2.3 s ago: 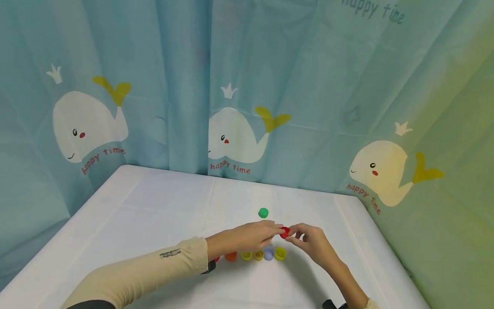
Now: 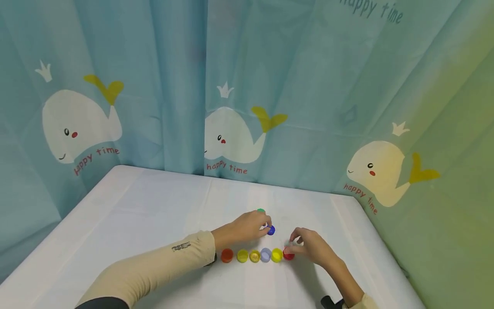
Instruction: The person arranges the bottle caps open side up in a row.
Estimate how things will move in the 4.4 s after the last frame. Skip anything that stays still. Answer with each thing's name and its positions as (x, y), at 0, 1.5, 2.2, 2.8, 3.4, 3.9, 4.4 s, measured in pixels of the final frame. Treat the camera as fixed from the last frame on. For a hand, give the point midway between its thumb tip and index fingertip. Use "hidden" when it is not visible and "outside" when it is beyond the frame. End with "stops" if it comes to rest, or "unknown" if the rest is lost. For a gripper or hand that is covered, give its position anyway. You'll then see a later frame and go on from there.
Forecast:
green bottle cap: (261, 211) (261, 211) (261, 211) (257, 205) (255, 210) (257, 213) (265, 226)
left hand: (269, 231) (255, 215) (256, 212) (254, 206) (253, 211) (256, 216) (263, 229)
right hand: (288, 248) (263, 217) (261, 215) (255, 209) (255, 213) (258, 217) (267, 229)

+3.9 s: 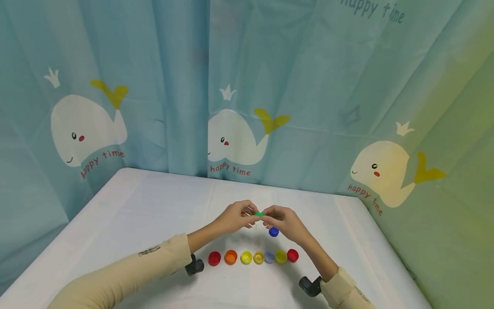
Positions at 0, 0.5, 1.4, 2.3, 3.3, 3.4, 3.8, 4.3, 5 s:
green bottle cap: (260, 215) (268, 228) (285, 234) (303, 246) (303, 252) stops
left hand: (259, 218) (266, 230) (283, 238) (296, 250) (296, 250) (294, 244) (272, 229) (269, 232) (267, 225)
right hand: (261, 219) (271, 230) (286, 242) (305, 254) (307, 259) (305, 256) (294, 240) (277, 233) (268, 228)

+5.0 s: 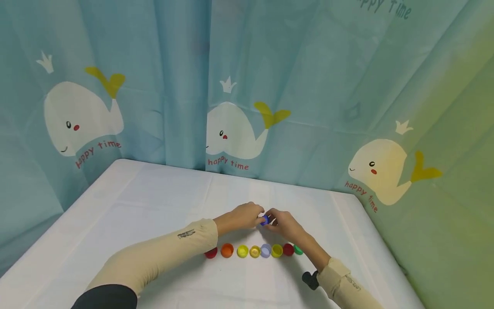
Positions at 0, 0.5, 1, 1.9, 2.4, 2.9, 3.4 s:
dark blue bottle cap: (265, 221) (260, 202) (260, 201) (266, 220) (283, 221) (294, 229) (306, 236)
left hand: (264, 220) (259, 206) (259, 203) (265, 223) (281, 224) (287, 232) (297, 237)
right hand: (265, 224) (261, 205) (262, 207) (269, 228) (286, 230) (297, 238) (308, 243)

